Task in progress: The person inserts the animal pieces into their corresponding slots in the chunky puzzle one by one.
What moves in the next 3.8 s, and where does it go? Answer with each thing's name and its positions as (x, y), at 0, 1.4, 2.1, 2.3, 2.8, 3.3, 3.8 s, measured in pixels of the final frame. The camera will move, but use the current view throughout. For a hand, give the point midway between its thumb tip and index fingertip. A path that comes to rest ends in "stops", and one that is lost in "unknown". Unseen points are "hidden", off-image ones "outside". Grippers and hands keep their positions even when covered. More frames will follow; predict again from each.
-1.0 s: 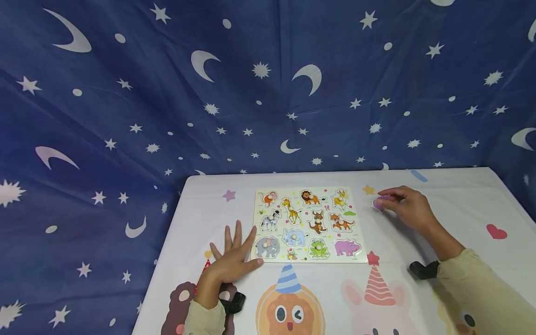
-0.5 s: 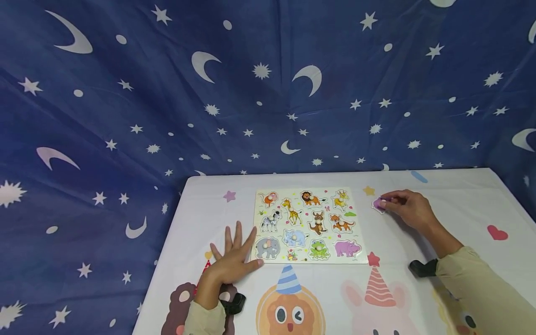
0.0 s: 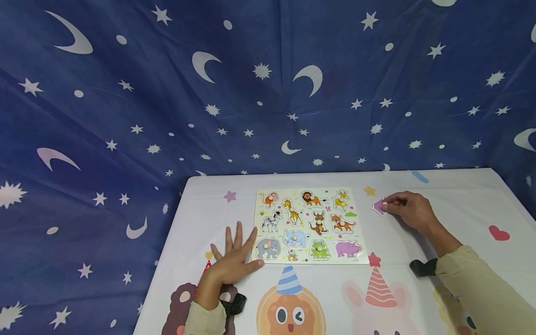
purple hippo puzzle piece: (382, 206) (365, 230) (347, 247) stops
right hand: (382, 205) (366, 231) (350, 248) stops

